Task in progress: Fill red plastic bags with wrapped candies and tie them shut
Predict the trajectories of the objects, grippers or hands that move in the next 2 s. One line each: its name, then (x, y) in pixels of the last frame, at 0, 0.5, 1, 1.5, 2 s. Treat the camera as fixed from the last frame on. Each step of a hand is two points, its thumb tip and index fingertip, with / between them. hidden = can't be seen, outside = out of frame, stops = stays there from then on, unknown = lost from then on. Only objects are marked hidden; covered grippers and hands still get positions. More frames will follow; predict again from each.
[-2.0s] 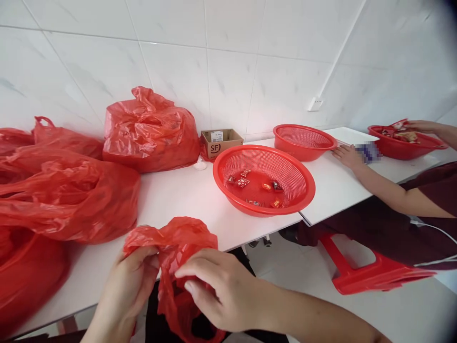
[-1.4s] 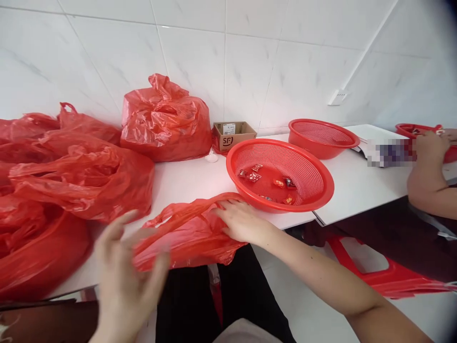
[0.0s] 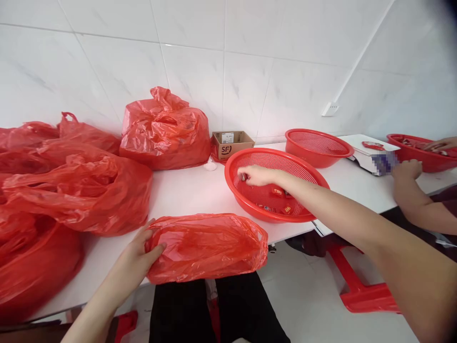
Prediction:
red plastic bag: (207, 247) (195, 240) (195, 246) (191, 248) (194, 240)
handful of red and white wrapped candies: (242, 177) (202, 218) (204, 227) stops
handful of dark red wrapped candies: (270, 203) (270, 203) (271, 200) (281, 192) (259, 174)
right hand: (249, 181)/(242, 181) (216, 228)/(196, 229) (270, 213)/(259, 204) (286, 200)/(280, 191) (255, 189)/(254, 178)

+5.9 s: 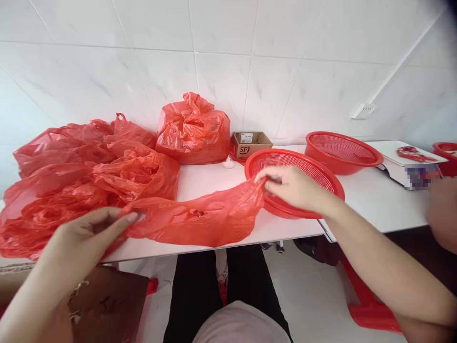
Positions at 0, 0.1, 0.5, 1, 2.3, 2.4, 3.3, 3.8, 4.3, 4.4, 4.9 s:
red plastic bag: (196, 219) (196, 210) (213, 203) (205, 199) (210, 199) (210, 205) (217, 219) (217, 221) (217, 214) (213, 218) (216, 212)
right hand: (264, 186)/(254, 188) (263, 159)/(253, 161) (227, 142)/(220, 145) (213, 167)/(213, 164) (221, 162)/(219, 170) (219, 171)/(216, 178) (224, 194)/(223, 199) (222, 197)/(222, 200) (230, 184)/(227, 192) (226, 187)/(224, 193) (200, 186)/(199, 185)

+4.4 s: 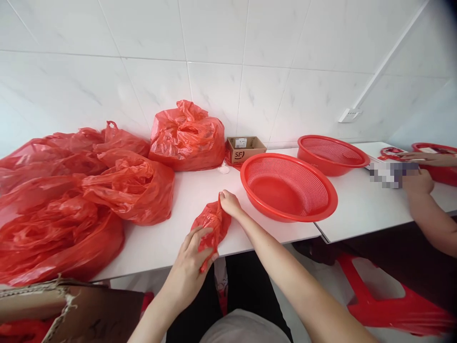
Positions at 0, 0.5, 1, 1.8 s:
left hand: (211, 253)/(213, 262) (212, 204)/(210, 210) (192, 198)/(195, 209) (201, 199)/(206, 195)
right hand: (223, 193)/(221, 199) (197, 194)/(196, 194) (200, 233)/(195, 216) (220, 190)/(216, 202)

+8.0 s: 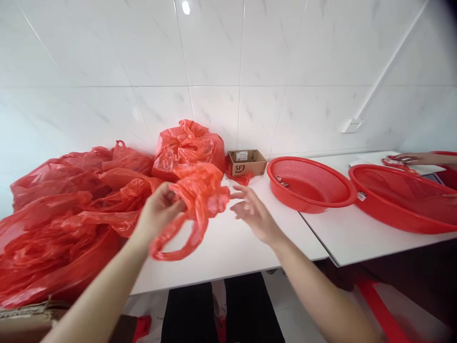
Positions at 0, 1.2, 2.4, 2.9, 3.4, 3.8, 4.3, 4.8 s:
red plastic colander: (311, 184) (311, 184) (311, 184) (311, 184) (311, 184) (311, 184) (291, 181) (293, 194)
red plastic bag: hidden (230, 240) (214, 236) (205, 240) (214, 229) (212, 236) (216, 233) (227, 251)
handful of red wrapped candies: (284, 184) (284, 184) (284, 184) (284, 184) (284, 184) (284, 184) (284, 184) (270, 199)
right hand: (233, 208)/(232, 193) (274, 254)/(258, 258) (241, 231)/(240, 223) (241, 234)/(236, 224) (218, 238)/(216, 242) (235, 251)/(227, 238) (271, 203)/(273, 192) (272, 210)/(267, 195)

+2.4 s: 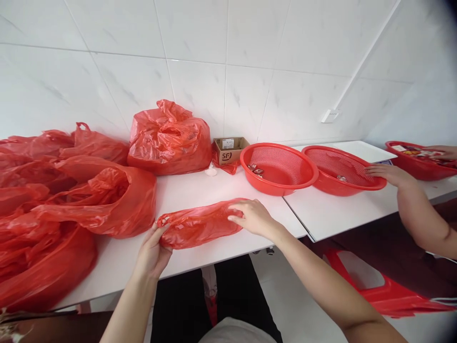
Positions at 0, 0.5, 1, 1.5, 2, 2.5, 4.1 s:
red plastic colander: (278, 169) (278, 169) (278, 169) (278, 169) (277, 166) (278, 180) (278, 180)
red plastic bag: (201, 224) (192, 229) (201, 217) (200, 224) (204, 221) (215, 237) (211, 228)
handful of red wrapped candies: (258, 172) (258, 172) (258, 172) (258, 172) (258, 172) (256, 186) (215, 222)
left hand: (171, 223)/(166, 219) (167, 231)/(160, 210) (191, 232)/(196, 219) (177, 229)/(165, 209) (181, 228)/(166, 210) (187, 233)/(179, 216) (196, 233)/(185, 216)
right hand: (229, 217)/(228, 210) (229, 220)/(224, 211) (205, 226)/(204, 230) (223, 236)/(215, 225) (257, 189)/(259, 178) (258, 195)/(253, 181) (229, 219)/(219, 219)

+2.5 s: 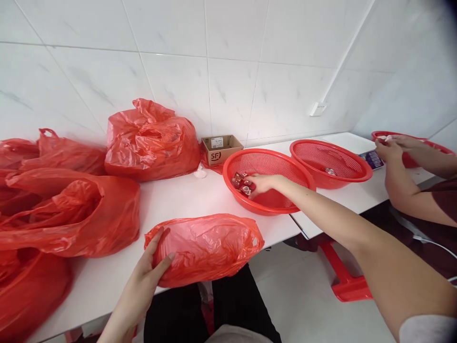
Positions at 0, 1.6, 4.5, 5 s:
red plastic bag: (205, 248) (199, 239) hidden (185, 245)
handful of red wrapped candies: (246, 188) (204, 232) (198, 238) (198, 238)
left hand: (172, 248)/(164, 228) (181, 248)/(170, 227) unknown
right hand: (250, 197)/(244, 182) (219, 227)/(209, 227) (213, 211)/(202, 205) (265, 238)/(252, 231)

